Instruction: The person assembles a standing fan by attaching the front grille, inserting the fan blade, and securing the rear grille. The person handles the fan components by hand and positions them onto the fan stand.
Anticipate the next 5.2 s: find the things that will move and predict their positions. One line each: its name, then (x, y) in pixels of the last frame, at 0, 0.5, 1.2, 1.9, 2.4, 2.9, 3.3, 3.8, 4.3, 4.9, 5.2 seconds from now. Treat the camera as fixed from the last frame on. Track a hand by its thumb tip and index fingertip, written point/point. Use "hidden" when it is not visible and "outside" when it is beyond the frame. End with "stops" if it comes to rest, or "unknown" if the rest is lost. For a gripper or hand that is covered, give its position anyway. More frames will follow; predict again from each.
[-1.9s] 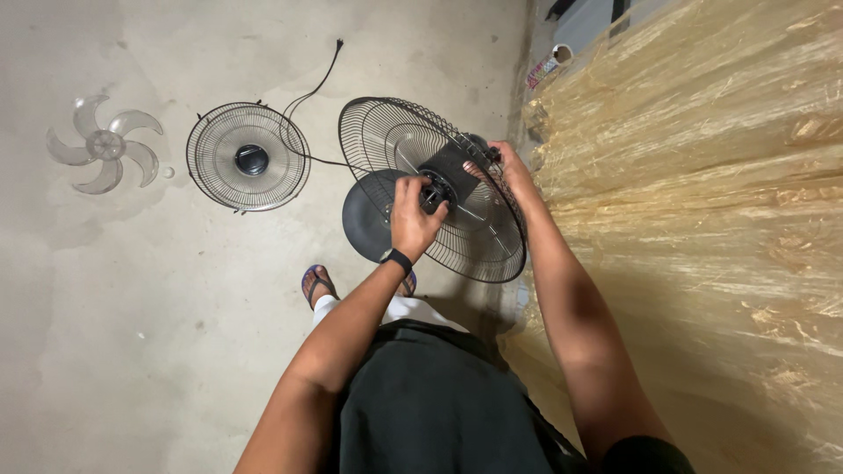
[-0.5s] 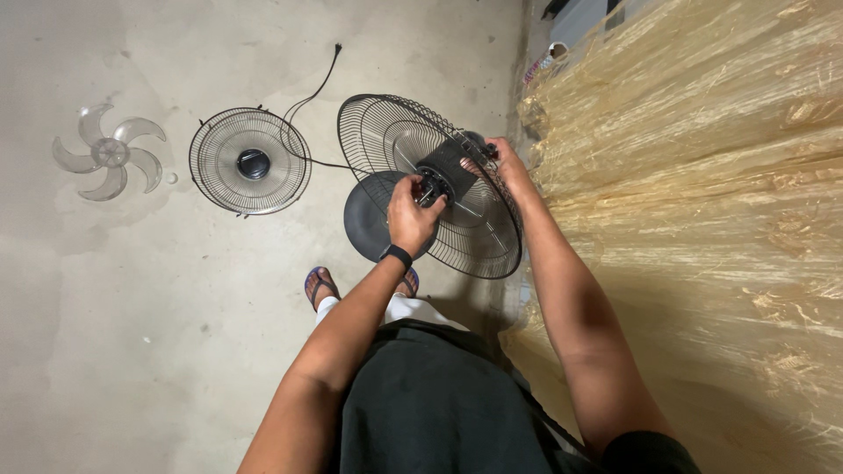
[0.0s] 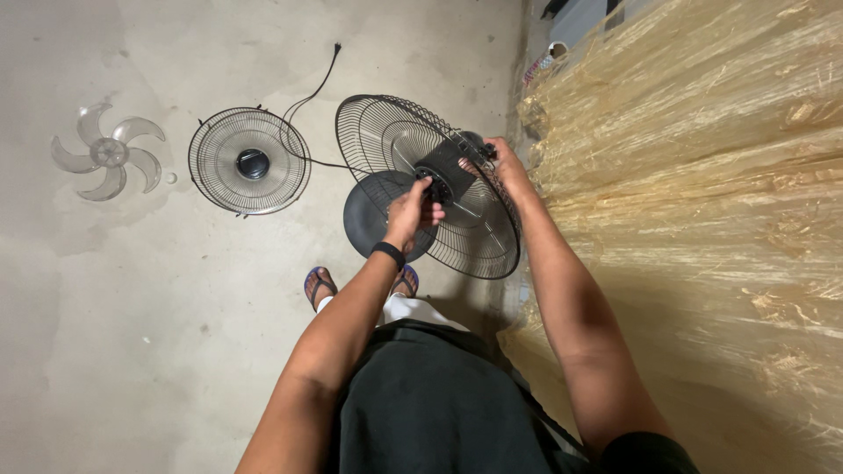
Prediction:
left hand: (426, 179)/(430, 195) (429, 183)/(428, 192) (429, 183)/(420, 193) (430, 186)/(421, 192) (437, 195)/(417, 188) (438, 193)/(411, 181) (433, 186)/(420, 197) (440, 199)/(416, 187) (437, 194)/(414, 184) (419, 177)/(432, 193) (419, 178)/(436, 197)
right hand: (496, 171)/(483, 142) (499, 176)/(483, 143) (497, 174)/(483, 142) (499, 177)/(481, 143) (496, 170)/(481, 144) (498, 173)/(480, 142) (496, 173)/(481, 142) (487, 156)/(480, 143) (479, 164)/(481, 143) (492, 156)/(481, 142) (491, 155)/(479, 142)

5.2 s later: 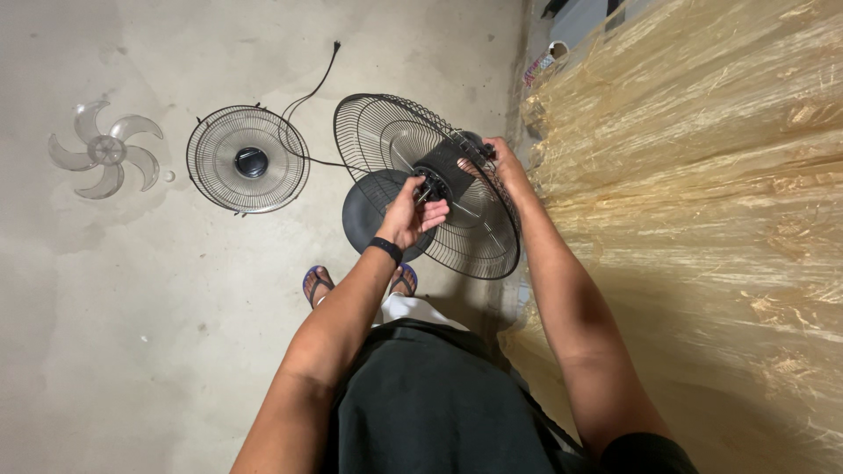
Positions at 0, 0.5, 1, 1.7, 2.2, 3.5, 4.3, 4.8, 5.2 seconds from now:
left hand: (420, 177)/(436, 196) (433, 186)/(419, 187) (441, 200)/(420, 177) (437, 189)/(421, 197) (443, 199)/(417, 191) (440, 201)/(416, 187) (434, 189)/(418, 193) (441, 196)/(417, 189) (441, 200)/(416, 183)
right hand: (492, 154)/(481, 141) (470, 165)/(482, 144) (474, 160)/(480, 142) (483, 157)/(483, 142) (493, 151)/(483, 143) (486, 154)/(483, 142) (492, 151)/(482, 143) stops

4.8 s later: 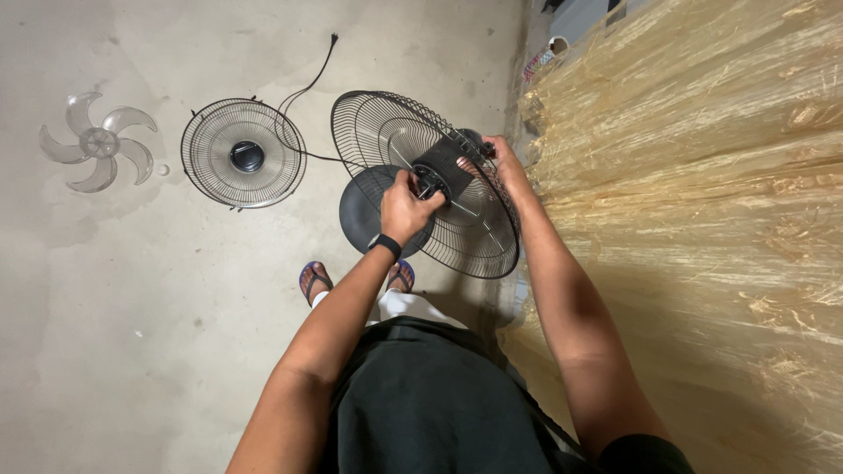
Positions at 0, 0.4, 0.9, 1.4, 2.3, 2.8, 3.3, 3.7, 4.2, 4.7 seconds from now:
black standing fan with rear grille: (440, 167) (439, 170) (439, 170) (439, 170) (439, 169) (439, 177) (452, 218) stops
black grille lock nut: (427, 183) (426, 185) (427, 186) (426, 186) (426, 186) (423, 189) (443, 228) stops
left hand: (440, 193)/(416, 186) (440, 197)/(415, 180) (440, 199)/(414, 179) (438, 199)/(414, 179) (440, 198)/(415, 181) (436, 200)/(410, 191) (310, 327)/(288, 331) (282, 437)/(283, 451) (239, 392)/(237, 405) (208, 472)/outside
right hand: (496, 140)/(481, 139) (494, 145)/(480, 141) (493, 145)/(480, 141) (492, 144)/(479, 141) (481, 154)/(480, 142) (465, 164)/(485, 141) (484, 239)/(494, 226) (452, 349)/(451, 340) (357, 288)/(361, 287) (333, 333)/(342, 331)

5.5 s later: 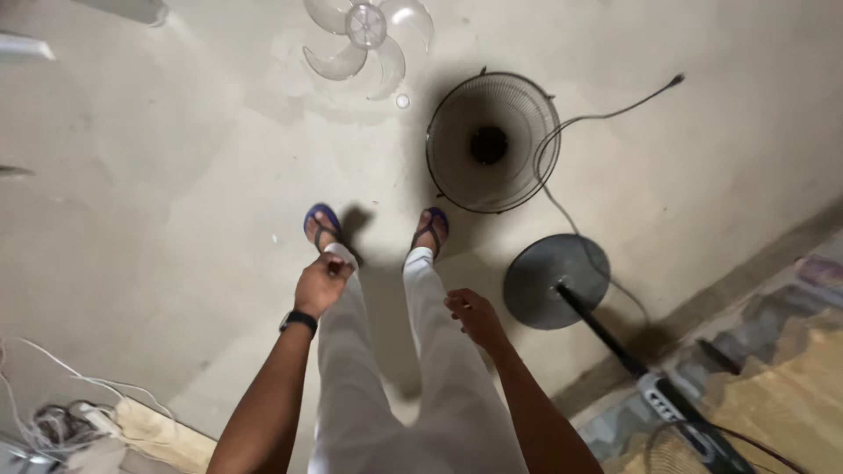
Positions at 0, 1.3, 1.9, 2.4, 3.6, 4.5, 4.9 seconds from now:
clear plastic fan blade: (365, 26) (365, 26) (388, 61) (390, 49) (446, 205) (501, 274) (504, 298)
left hand: (351, 265)/(341, 263) (424, 112)/(415, 97) (429, 102)/(420, 88) (416, 73)/(413, 71) (461, 293)/(469, 284) (480, 407)/(494, 383) (498, 373)/(513, 369)
right hand: (451, 299)/(449, 295) (420, 249)/(422, 247) (414, 250)/(417, 248) (413, 257)/(417, 257) (467, 281)/(489, 266) (509, 385)/(522, 385) (516, 454)/(529, 461)

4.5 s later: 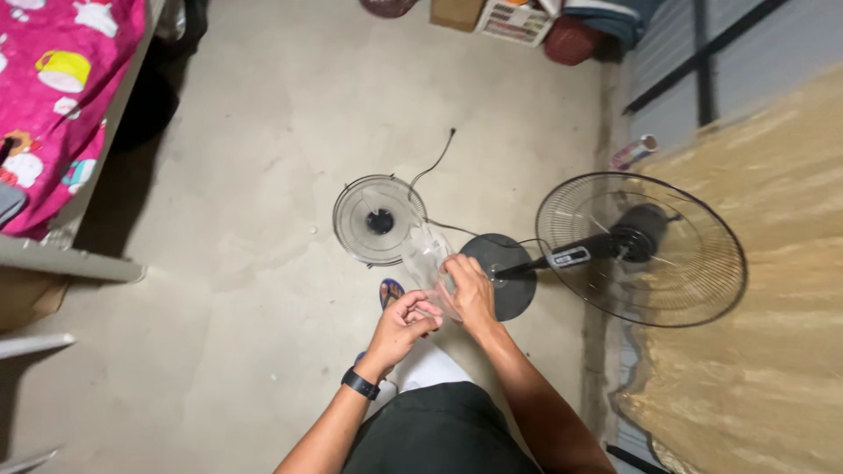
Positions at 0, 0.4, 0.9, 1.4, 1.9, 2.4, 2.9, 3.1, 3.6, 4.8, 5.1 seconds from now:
black standing fan with rear grille: (630, 241) (630, 241) (630, 241) (630, 241) (630, 241) (630, 241) (630, 241) (630, 241) (542, 219) (540, 212) (539, 213)
clear plastic fan blade: (431, 267) (454, 291) (504, 305) (530, 328) (512, 320) (531, 310) (519, 288) (498, 274) (468, 268) (487, 259) (487, 258)
left hand: (434, 321)/(434, 298) (434, 289)/(450, 286) (476, 288)/(512, 301) (503, 313)/(543, 322) (496, 317)/(514, 311) (521, 310)/(526, 291) (511, 287)/(515, 277) (484, 270)/(502, 260) (446, 253)/(481, 251) (492, 265)/(468, 237) (494, 265)/(468, 234)
right hand: (439, 282)/(444, 270) (472, 319)/(478, 309) (518, 359)/(527, 349) (556, 388)/(563, 377) (578, 378)/(589, 366) (669, 354)/(681, 352) (710, 272)/(721, 270) (675, 231)/(683, 227) (578, 201)/(583, 186) (560, 208)/(571, 193) (561, 210)/(571, 193)

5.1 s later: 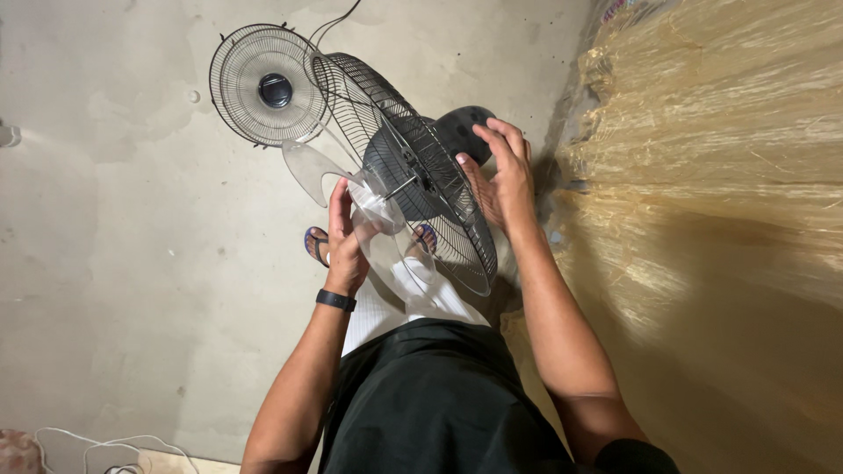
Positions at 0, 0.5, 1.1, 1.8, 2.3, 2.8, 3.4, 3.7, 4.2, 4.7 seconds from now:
clear plastic fan blade: (374, 204) (375, 208) (377, 204) (393, 191) (395, 191) (392, 188) (387, 186) (389, 188) (387, 197) (387, 189)
left hand: (370, 227)/(345, 177) (382, 230)/(348, 179) (391, 233)/(350, 175) (409, 223)/(366, 165) (413, 222)/(368, 165) (402, 209)/(363, 163) (405, 222)/(364, 165) (408, 226)/(366, 167) (408, 229)/(367, 164) (407, 217)/(374, 166)
right hand: (458, 157)/(477, 129) (454, 162)/(473, 130) stops

